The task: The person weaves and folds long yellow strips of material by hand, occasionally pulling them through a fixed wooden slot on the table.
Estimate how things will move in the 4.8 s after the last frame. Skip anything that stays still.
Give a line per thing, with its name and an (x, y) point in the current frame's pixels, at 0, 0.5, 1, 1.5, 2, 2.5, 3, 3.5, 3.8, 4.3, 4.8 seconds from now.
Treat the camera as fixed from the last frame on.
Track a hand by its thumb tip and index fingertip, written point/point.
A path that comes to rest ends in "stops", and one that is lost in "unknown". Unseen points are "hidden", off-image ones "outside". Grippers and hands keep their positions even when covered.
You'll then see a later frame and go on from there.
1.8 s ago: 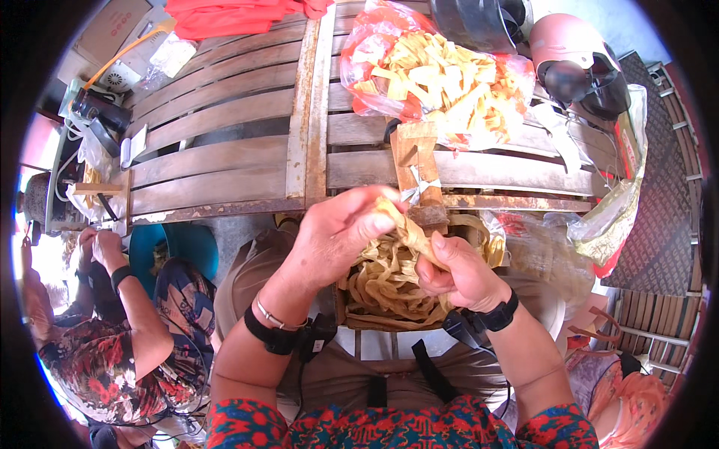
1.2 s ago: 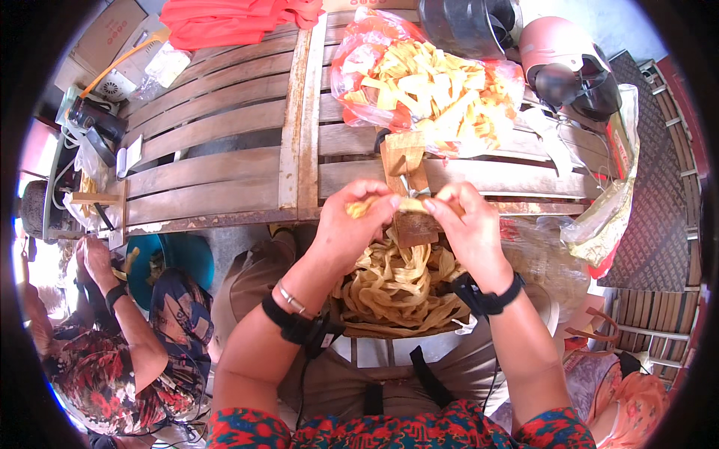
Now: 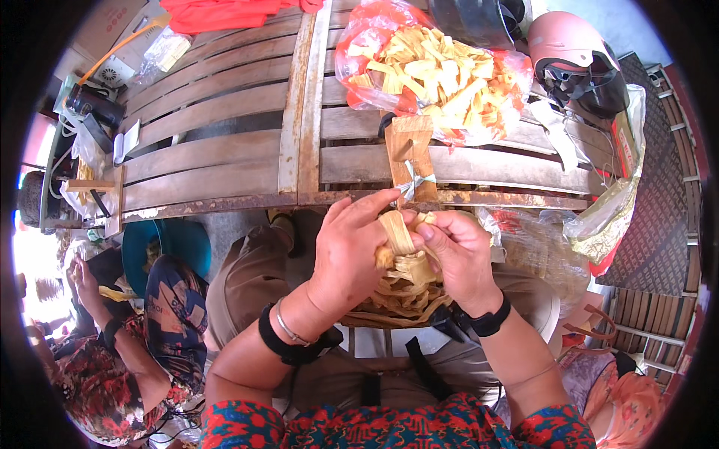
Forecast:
long yellow strip: (399, 237) (393, 239) (405, 215) (391, 227) (412, 259) (398, 242) (397, 232) (413, 198) (424, 183) (408, 311) (393, 244)
left hand: (405, 246)/(411, 226) (379, 215)/(381, 214) (391, 205)/(391, 202) (400, 216)/(403, 217) (396, 270)/(422, 244) (386, 259)/(406, 237) (384, 223)/(379, 213) (393, 194)/(390, 192) (369, 177)/(372, 178) (423, 333)/(430, 326) (408, 259)/(408, 236)
right hand: (423, 229)/(411, 229) (420, 236)/(410, 277) (433, 216)/(436, 213) (415, 233)/(415, 231) (410, 256)/(401, 264) (408, 246)/(409, 250) (426, 234)/(412, 276) (435, 199)/(442, 200) (439, 187)/(443, 180) (423, 253)/(420, 248) (414, 239)/(406, 238)

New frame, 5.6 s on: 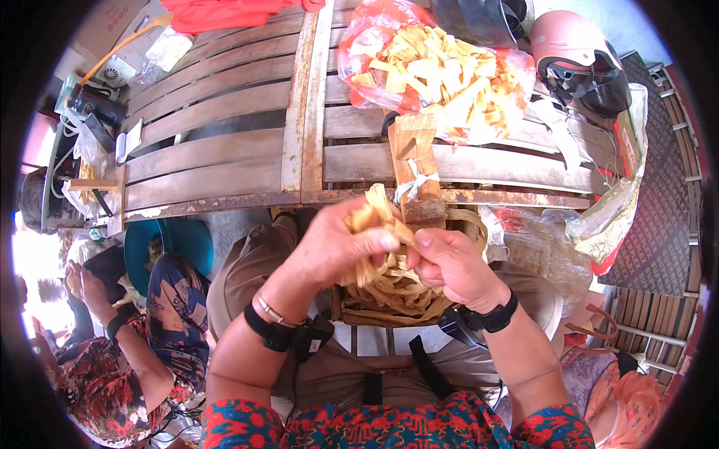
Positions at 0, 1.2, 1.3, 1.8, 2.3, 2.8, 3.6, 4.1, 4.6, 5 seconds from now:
long yellow strip: (393, 227) (420, 317) (406, 284) (403, 243) (391, 262) (387, 244) (403, 214) (402, 272) (399, 249) (389, 261)
left hand: (397, 234)/(396, 221) (423, 330)/(430, 319) (408, 303)/(433, 285) (402, 252)/(412, 231) (391, 251)/(393, 248) (399, 241)/(397, 228) (396, 207)/(397, 208) (419, 290)/(430, 278) (397, 258)/(403, 236) (380, 240)/(386, 237)
right hand: (422, 233)/(410, 267) (432, 259)/(437, 263) (425, 236)/(429, 249) (423, 237)/(418, 240) (409, 254)/(412, 288) (417, 240)/(411, 276) (416, 223)/(428, 225) (415, 257)/(417, 266) (417, 246)/(412, 247) (419, 250)/(412, 291)

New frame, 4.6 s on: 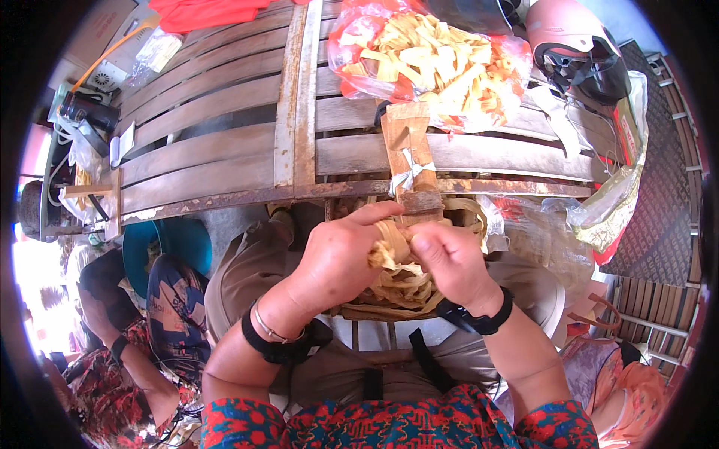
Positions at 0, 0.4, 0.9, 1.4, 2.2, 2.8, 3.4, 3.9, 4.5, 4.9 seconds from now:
long yellow strip: (393, 242) (383, 255) (395, 231) (424, 176) (396, 262) (398, 234) (399, 223) (400, 213) (417, 257) (395, 240)
left hand: (392, 252)/(398, 228) (372, 234)/(379, 231) (380, 223)/(376, 217) (405, 216)/(388, 186) (400, 279)/(419, 248) (391, 246)/(396, 242) (378, 212)/(371, 208) (387, 205)/(402, 190) (409, 266)/(426, 245) (401, 252)/(405, 236)
right hand: (411, 239)/(407, 240) (413, 243)/(409, 285) (418, 232)/(420, 241) (434, 182)/(446, 182) (391, 262)/(391, 280) (401, 237)/(400, 252) (426, 221)/(430, 229) (424, 208)/(419, 199) (408, 260)/(417, 268) (415, 233)/(406, 236)

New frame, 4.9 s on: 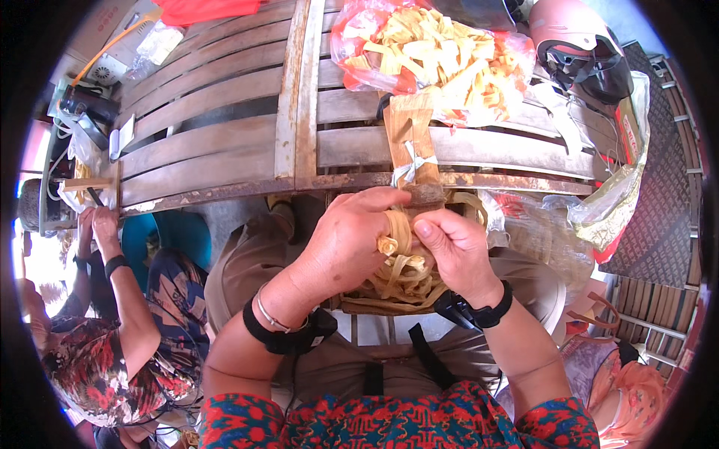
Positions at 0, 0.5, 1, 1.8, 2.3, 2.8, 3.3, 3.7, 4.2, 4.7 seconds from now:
long yellow strip: (399, 232) (397, 230) (403, 226) (405, 239) (413, 172) (419, 257) (418, 235) (398, 232) stops
left hand: (404, 245)/(409, 228) (374, 198)/(374, 201) (385, 198)/(411, 208) (396, 236)/(393, 228) (399, 167)/(392, 167) (432, 263)/(426, 279) (404, 240)/(434, 219) (395, 236)/(400, 216) (377, 198)/(382, 206) (400, 224)/(392, 212)
right hand: (420, 225)/(410, 228) (427, 223)/(420, 275) (426, 226)/(420, 250) (422, 236)/(422, 260) (430, 170)/(441, 172) (416, 248)/(430, 247) (416, 237)/(417, 235) (411, 223)/(408, 227) (420, 232)/(411, 289) (419, 228)/(411, 264)

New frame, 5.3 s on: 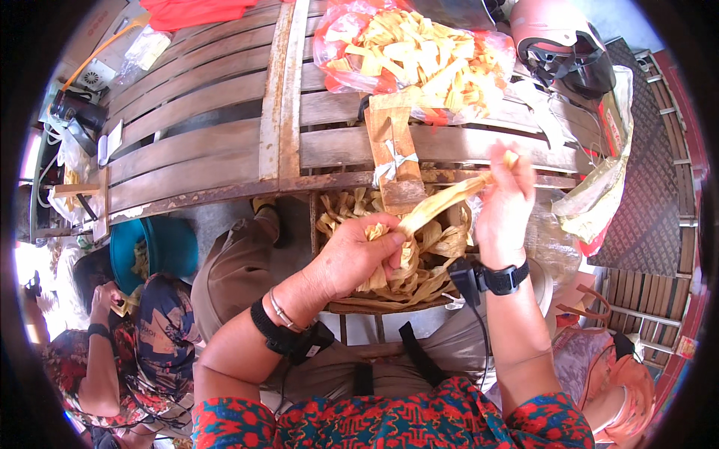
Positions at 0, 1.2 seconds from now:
long yellow strip: (429, 209) (382, 221)
left hand: (403, 238)/(407, 244) (385, 227)/(381, 205)
right hand: (499, 158)/(511, 144) (402, 216)/(395, 224)

